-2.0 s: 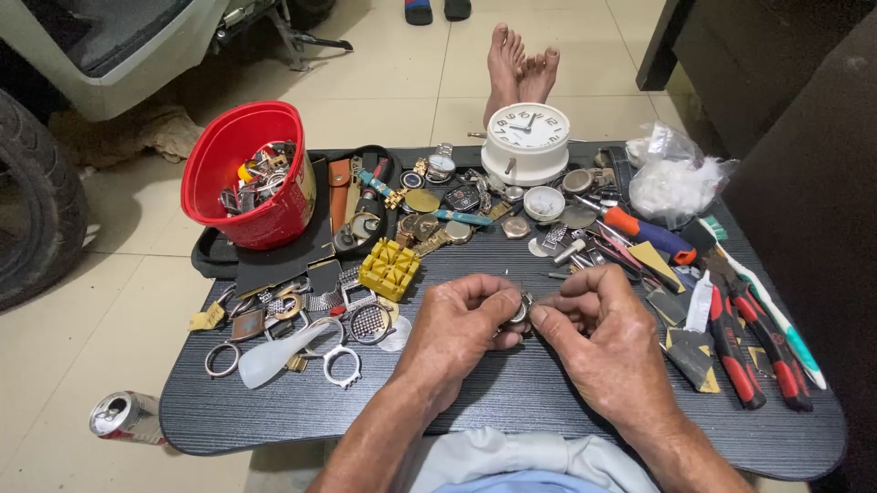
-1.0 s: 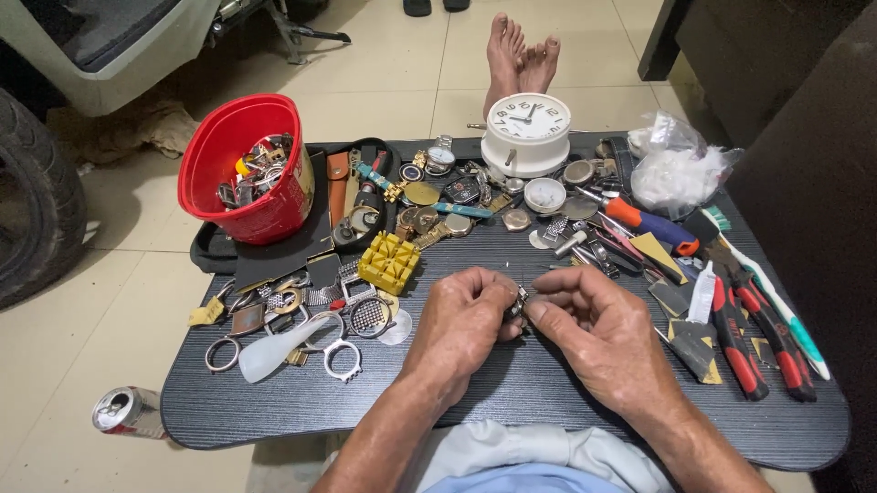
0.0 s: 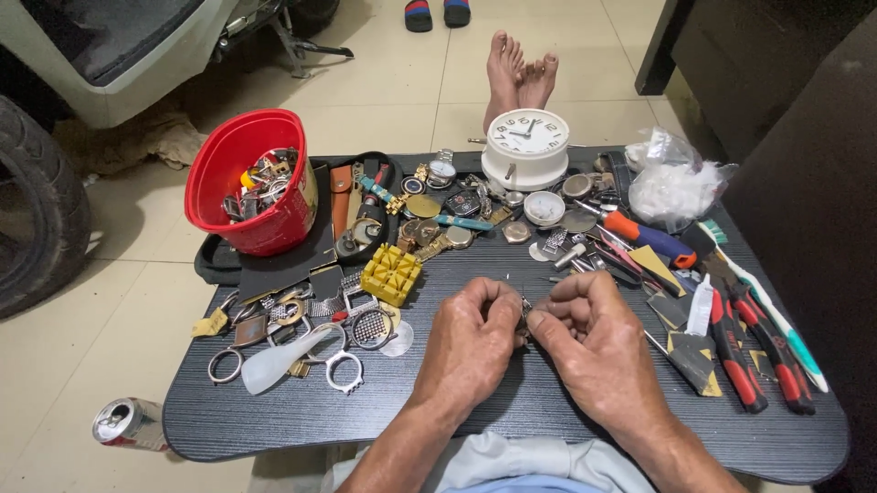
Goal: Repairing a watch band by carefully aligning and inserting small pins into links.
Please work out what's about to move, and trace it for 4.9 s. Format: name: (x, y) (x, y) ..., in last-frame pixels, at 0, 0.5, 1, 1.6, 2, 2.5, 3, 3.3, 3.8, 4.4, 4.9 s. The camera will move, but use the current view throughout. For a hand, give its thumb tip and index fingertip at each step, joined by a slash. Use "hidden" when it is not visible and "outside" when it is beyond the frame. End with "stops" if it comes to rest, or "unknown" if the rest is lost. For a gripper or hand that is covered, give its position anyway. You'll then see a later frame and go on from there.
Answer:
dark metal-band wristwatch: (525, 316) (529, 321) (527, 313) (518, 313) (513, 312) (481, 292) (476, 290) (479, 293) (485, 293) (494, 299) (504, 306)
left hand: (514, 306)/(520, 315) (526, 310)/(530, 318) (521, 309)/(528, 310) (518, 304)/(526, 310) (511, 303)/(519, 305) (476, 279)/(484, 281) (465, 274)/(478, 281) (466, 274)/(477, 280) (476, 276)/(487, 284) (483, 282)/(495, 289) (502, 285)/(512, 288)
right hand: (538, 323)/(553, 302) (542, 324)/(558, 295) (542, 322)/(548, 300) (533, 325)/(533, 316) (534, 326)/(526, 320) (535, 289)/(535, 291) (522, 281)/(519, 278) (513, 282)/(515, 287) (537, 274)/(540, 250) (541, 291)/(532, 271) (536, 298)/(533, 285)

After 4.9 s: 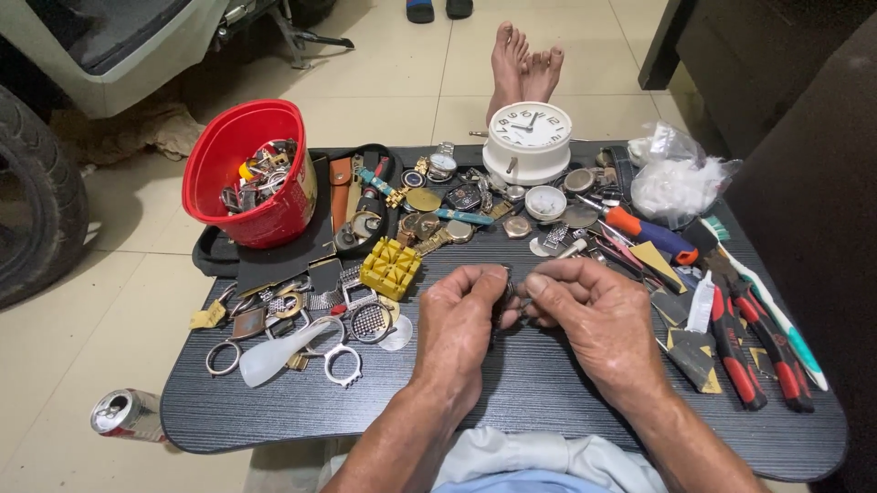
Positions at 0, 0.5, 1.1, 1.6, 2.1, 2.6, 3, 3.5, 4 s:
dark metal-band wristwatch: (504, 297) (518, 303) (532, 293) (532, 298) (534, 297) (533, 299) (532, 301) (521, 300) (514, 302)
left hand: (503, 276)/(512, 279) (519, 280)/(526, 287) (529, 295)/(533, 293) (521, 293)/(526, 291) (521, 298)/(521, 291) (526, 304)/(532, 296) (528, 301)/(529, 298) (515, 286)/(521, 288) (515, 287)/(520, 289)
right hand: (536, 289)/(534, 276) (548, 271)/(547, 259) (545, 282)/(545, 269) (538, 279)/(546, 266) (539, 277)/(549, 263) (541, 288)/(542, 277) (540, 289)/(540, 277) (546, 292)/(541, 283) (524, 292)/(527, 279)

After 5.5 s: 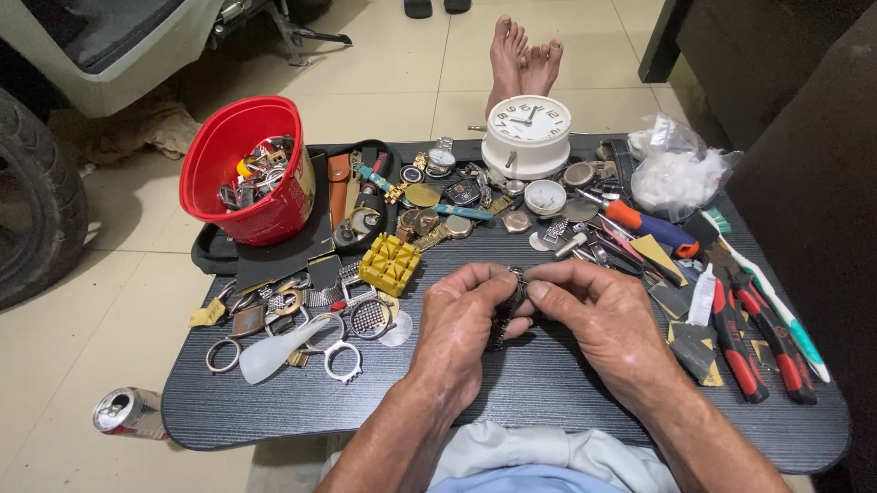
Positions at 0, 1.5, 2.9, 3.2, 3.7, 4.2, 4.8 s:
dark metal-band wristwatch: (514, 296) (522, 296) (532, 303) (528, 302) (514, 303) (517, 296) (505, 294)
left hand: (510, 283)/(518, 282) (515, 291)/(523, 288) (517, 307)/(526, 301) (515, 308)/(522, 297) (522, 318)/(524, 302) (509, 309)/(508, 286) (507, 307)/(504, 292)
right hand: (538, 295)/(525, 285) (531, 306)/(529, 276) (547, 289)/(541, 278) (536, 297)/(537, 286) (538, 296)/(537, 283) (571, 280)/(577, 273) (600, 275)/(601, 259)

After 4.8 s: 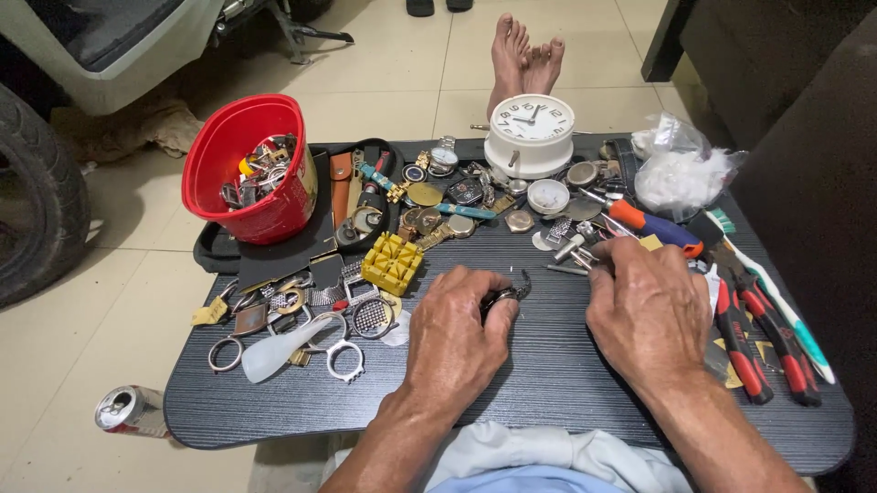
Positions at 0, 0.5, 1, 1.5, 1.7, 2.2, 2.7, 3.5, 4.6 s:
small watchmaker's hammer: (577, 255) (591, 233) (553, 278) (548, 279) (541, 285) (551, 279) (549, 280) (536, 272) (553, 276)
right hand: (601, 275)/(602, 258) (607, 258)/(606, 251) (565, 293)/(570, 291) (558, 299)/(558, 292) (556, 301)/(555, 301) (562, 296)/(560, 291) (562, 297)/(558, 292) (536, 297)/(541, 286) (564, 293)/(564, 288)

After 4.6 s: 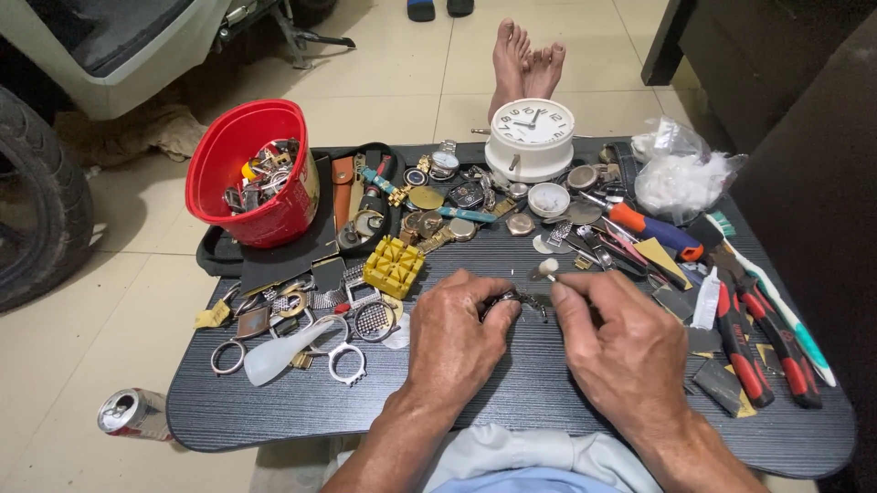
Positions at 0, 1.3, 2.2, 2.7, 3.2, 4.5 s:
right hand: (564, 294)/(563, 289) (540, 296)/(543, 287) (532, 295)/(540, 288) (538, 290)/(535, 290) (539, 292)/(533, 290) (577, 293)/(575, 282)

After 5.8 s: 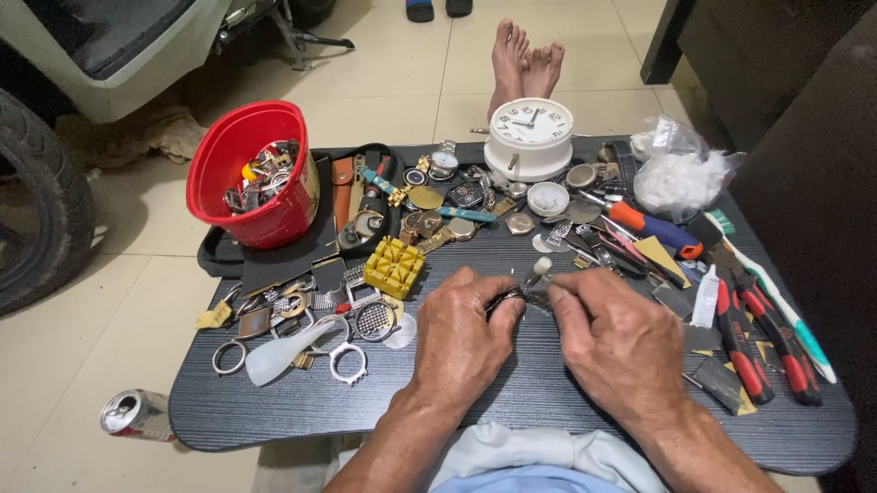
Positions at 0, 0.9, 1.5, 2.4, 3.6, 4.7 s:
dark metal-band wristwatch: (508, 294) (509, 292) (510, 290) (515, 290) (520, 296) (534, 306)
small watchmaker's hammer: (545, 275) (559, 250) (552, 262) (563, 264) (585, 259) (580, 261)
left hand: (514, 305)/(515, 289) (512, 304)/(512, 285) (520, 301)/(519, 283) (517, 313)/(518, 268) (532, 307)/(526, 289) (527, 321)/(531, 308)
right hand: (562, 293)/(560, 293) (570, 270)/(570, 264) (540, 292)/(534, 280) (546, 297)/(540, 271) (553, 282)/(556, 263) (546, 289)/(550, 269)

